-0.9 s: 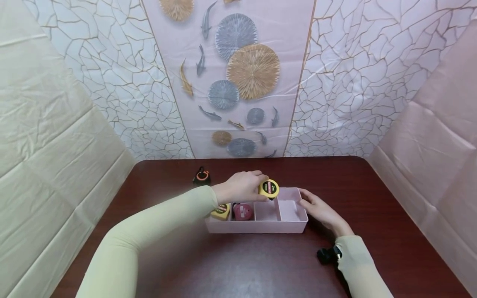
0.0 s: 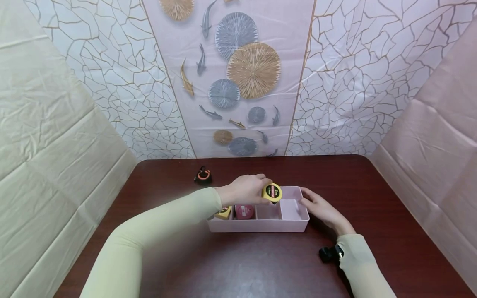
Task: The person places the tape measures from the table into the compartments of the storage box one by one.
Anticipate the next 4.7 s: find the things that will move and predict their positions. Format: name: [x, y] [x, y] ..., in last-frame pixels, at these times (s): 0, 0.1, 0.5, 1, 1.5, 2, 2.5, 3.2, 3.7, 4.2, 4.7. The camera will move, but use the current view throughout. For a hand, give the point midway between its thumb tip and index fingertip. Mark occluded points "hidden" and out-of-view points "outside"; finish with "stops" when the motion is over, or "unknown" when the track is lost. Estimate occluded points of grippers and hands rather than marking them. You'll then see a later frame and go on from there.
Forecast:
yellow tape measure: [272, 193] [272, 193] [272, 194] [272, 196] [270, 198] [270, 200] [270, 201] [270, 202] [267, 209] stops
left hand: [275, 194] [275, 194] [275, 195] [275, 197] [274, 199] [274, 200] [275, 202] [276, 202] [275, 198] [274, 192] [269, 183]

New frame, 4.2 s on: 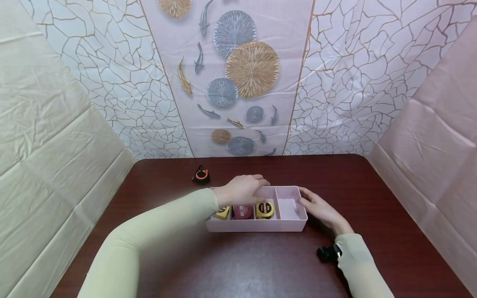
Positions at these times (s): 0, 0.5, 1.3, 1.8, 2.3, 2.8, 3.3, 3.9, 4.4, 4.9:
left hand: [272, 192] [267, 182] [253, 170] [245, 160] [229, 157] [216, 161] [209, 169] [208, 171] stops

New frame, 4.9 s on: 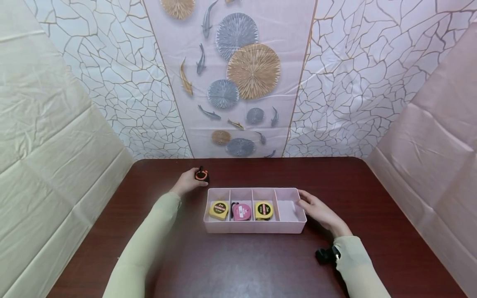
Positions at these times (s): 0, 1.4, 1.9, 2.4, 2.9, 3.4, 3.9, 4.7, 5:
black and orange tape measure: [201, 176] [203, 179] [202, 179] [201, 178] [201, 178] [202, 171] [198, 157] [194, 129] [195, 121]
left hand: [208, 175] [209, 178] [209, 178] [208, 178] [208, 178] [209, 171] [206, 158] [203, 131] [204, 122]

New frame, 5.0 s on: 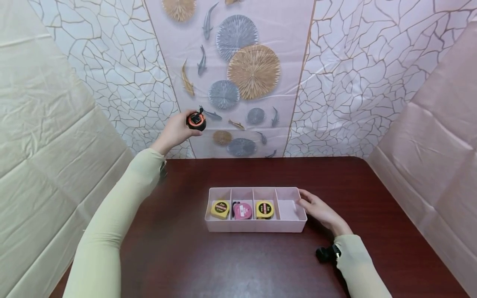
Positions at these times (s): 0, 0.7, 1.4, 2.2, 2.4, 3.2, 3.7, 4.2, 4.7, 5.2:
black and orange tape measure: [196, 121] [219, 116] [252, 117] [272, 142] [277, 148] [291, 174] [292, 186] [293, 193] [293, 198] [292, 203]
left hand: [205, 122] [229, 117] [260, 119] [280, 144] [285, 149] [298, 175] [299, 186] [299, 193] [299, 199] [299, 203]

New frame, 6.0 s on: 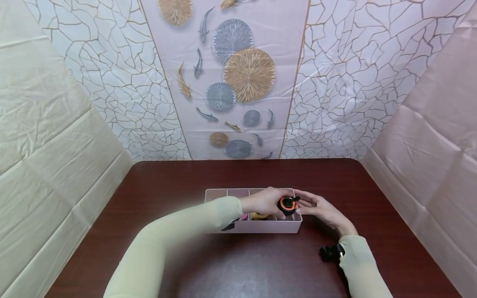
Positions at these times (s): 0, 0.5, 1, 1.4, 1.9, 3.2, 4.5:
left hand: [294, 207] [292, 206] [293, 208] [293, 208] [294, 206] [292, 197] [258, 180]

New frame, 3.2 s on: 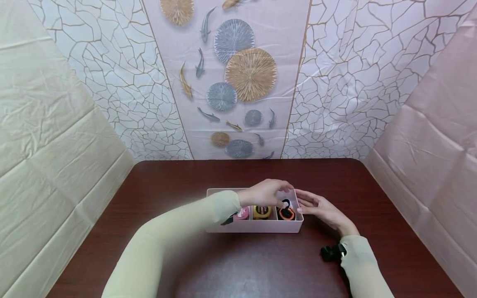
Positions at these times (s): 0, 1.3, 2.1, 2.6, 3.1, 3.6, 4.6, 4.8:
left hand: [293, 196] [259, 180] [241, 176] [231, 176] [222, 179] [221, 189] [217, 190] [217, 190]

